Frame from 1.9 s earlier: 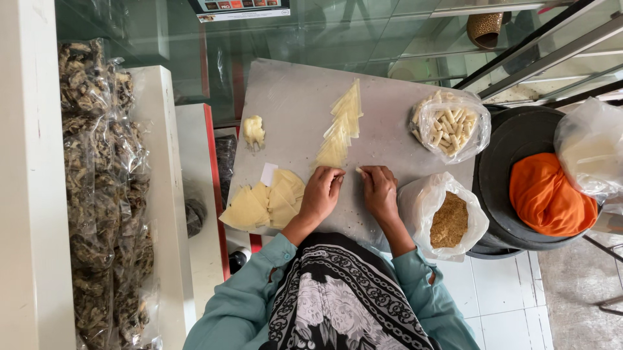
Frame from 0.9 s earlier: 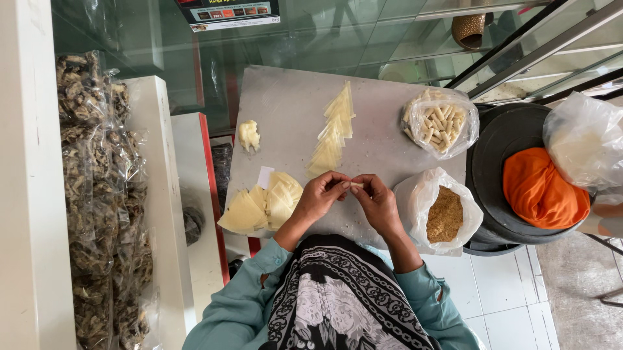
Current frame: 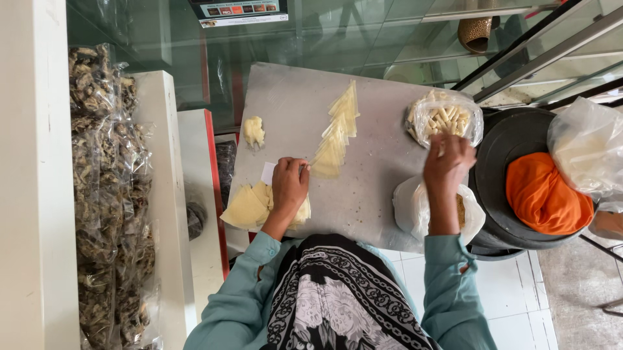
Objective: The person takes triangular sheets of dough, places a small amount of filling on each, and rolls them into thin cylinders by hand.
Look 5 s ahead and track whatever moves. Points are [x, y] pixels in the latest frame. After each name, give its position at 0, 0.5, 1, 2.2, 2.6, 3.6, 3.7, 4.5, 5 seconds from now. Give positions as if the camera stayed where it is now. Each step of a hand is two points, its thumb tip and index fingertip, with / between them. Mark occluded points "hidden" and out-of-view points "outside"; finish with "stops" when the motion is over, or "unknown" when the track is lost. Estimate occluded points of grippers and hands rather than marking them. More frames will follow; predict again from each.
triangular dough sheet: [326, 166] [328, 162] [329, 158] [365, 171] [359, 189] [403, 169] [397, 171] [357, 189] [356, 192]
left hand: [310, 168]/[306, 164] [318, 170]/[312, 168] [316, 172]/[311, 168] [324, 171]/[324, 166] [347, 194]/[343, 186] [397, 172]/[391, 168] [384, 178]/[379, 174] [345, 192]/[342, 190] [344, 191]/[342, 189]
right hand: [437, 137]/[439, 137] [327, 190]/[328, 174] [323, 179]/[324, 170] [370, 185]/[371, 183] [399, 198]/[399, 196] [443, 229]/[446, 226] [444, 227]/[448, 227] [355, 198]/[357, 194] [360, 197]/[360, 193]

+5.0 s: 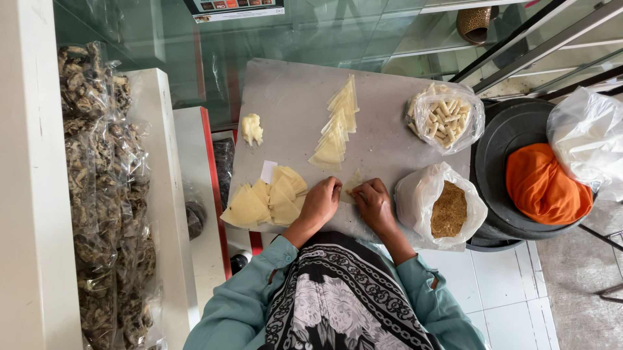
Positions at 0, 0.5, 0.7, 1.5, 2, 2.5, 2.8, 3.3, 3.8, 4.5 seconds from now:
left hand: [340, 187]/[338, 185] [344, 190]/[344, 186] [345, 191]/[345, 187] [349, 194]/[350, 188] [348, 196]/[350, 185] [349, 197]/[351, 187] stops
right hand: [356, 194]/[356, 189] [362, 195]/[361, 188] [369, 202]/[370, 194] [367, 206]/[364, 195] [362, 196]/[365, 187] [362, 193]/[362, 188] [363, 197]/[364, 191] [358, 200]/[359, 192] stops

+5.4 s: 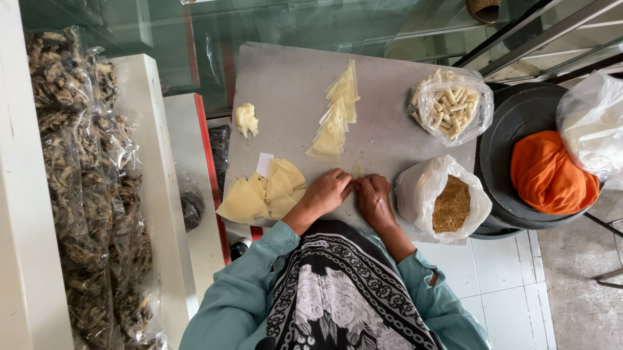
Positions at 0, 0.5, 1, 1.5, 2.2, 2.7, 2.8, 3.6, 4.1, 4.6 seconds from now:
triangular dough sheet: [355, 175] [352, 177] [352, 176] [352, 176] [352, 174] [346, 159] [347, 162] [352, 145] [354, 144] hidden
left hand: [350, 188]/[349, 182] [347, 181]/[345, 178] [347, 180]/[346, 178] [344, 180]/[346, 176] [343, 179]/[345, 175] [328, 159]/[328, 154] [321, 158]/[320, 153] [312, 160]/[305, 151] [313, 160]/[308, 156] [321, 153]/[315, 147]
right hand: [357, 186]/[356, 181] [354, 186]/[354, 183] [357, 185]/[355, 181] [358, 182]/[355, 177] [363, 189]/[356, 174] [333, 176]/[353, 143] [333, 183]/[354, 149] [365, 154]/[365, 138] [360, 147]/[363, 145] [349, 165]/[361, 147]

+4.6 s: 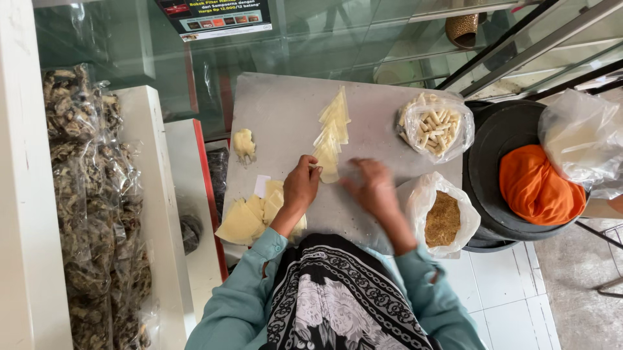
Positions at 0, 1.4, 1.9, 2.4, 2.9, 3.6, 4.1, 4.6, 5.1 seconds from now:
triangular dough sheet: [329, 173] [329, 173] [352, 189] [350, 200] [346, 192] [348, 196] [350, 196] [349, 190] [350, 190]
left hand: [319, 169]/[314, 163] [345, 202]/[335, 197] [344, 200]/[338, 196] [340, 199]/[335, 194] [336, 195]/[332, 193] [335, 194]/[334, 190] [340, 197]/[339, 192] [342, 200]/[343, 192] [342, 202]/[344, 193]
right hand: [346, 179]/[357, 161] [437, 215]/[443, 206] [430, 221]/[431, 217] [436, 209]/[431, 209] [347, 202]/[345, 198] [355, 201]/[353, 197] [360, 209]/[363, 203] [359, 208]/[355, 199] [350, 205]/[351, 199]

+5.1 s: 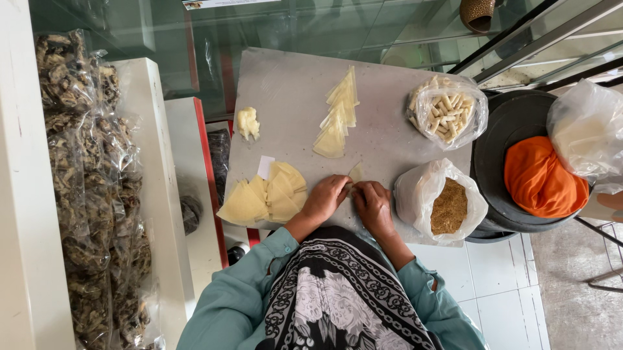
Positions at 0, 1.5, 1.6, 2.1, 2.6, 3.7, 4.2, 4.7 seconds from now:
left hand: [347, 190]/[349, 181] [345, 185]/[348, 179] [344, 183]/[348, 177] [347, 177]/[346, 175] [348, 180]/[347, 177] [347, 178]/[346, 174] [350, 175]/[348, 172] [348, 172]/[345, 170]
right hand: [355, 193]/[356, 187] [357, 191]/[354, 183] [359, 189]/[355, 181] [355, 190]/[354, 184] [357, 183]/[357, 179] [357, 178]/[357, 176] stops

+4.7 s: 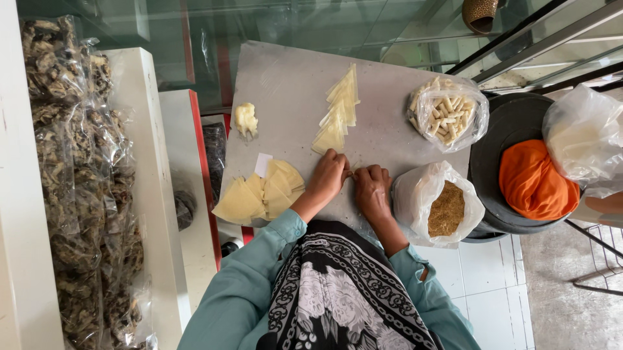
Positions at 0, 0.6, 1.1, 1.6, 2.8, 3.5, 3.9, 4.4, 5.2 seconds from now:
triangular dough sheet: [352, 173] [353, 171] [355, 158] [354, 155] hidden hidden hidden hidden hidden
triangular dough sheet: hidden hidden hidden hidden [329, 148] [332, 142] [334, 144] [396, 157] [359, 184]
left hand: [348, 172]/[345, 170] [345, 169]/[345, 167] [340, 155]/[340, 150] [329, 157]/[329, 153] [319, 155]/[311, 146] [319, 149]/[314, 145] [316, 146]/[318, 141] [319, 148]/[320, 142] [350, 188]/[344, 183]
right hand: [357, 177]/[356, 173] [359, 175]/[356, 169] [344, 172]/[365, 145] [346, 163]/[366, 139] [429, 136]/[436, 131] [323, 164]/[326, 151] [350, 141]/[347, 140] [386, 168]/[384, 164] [431, 213]/[434, 203]

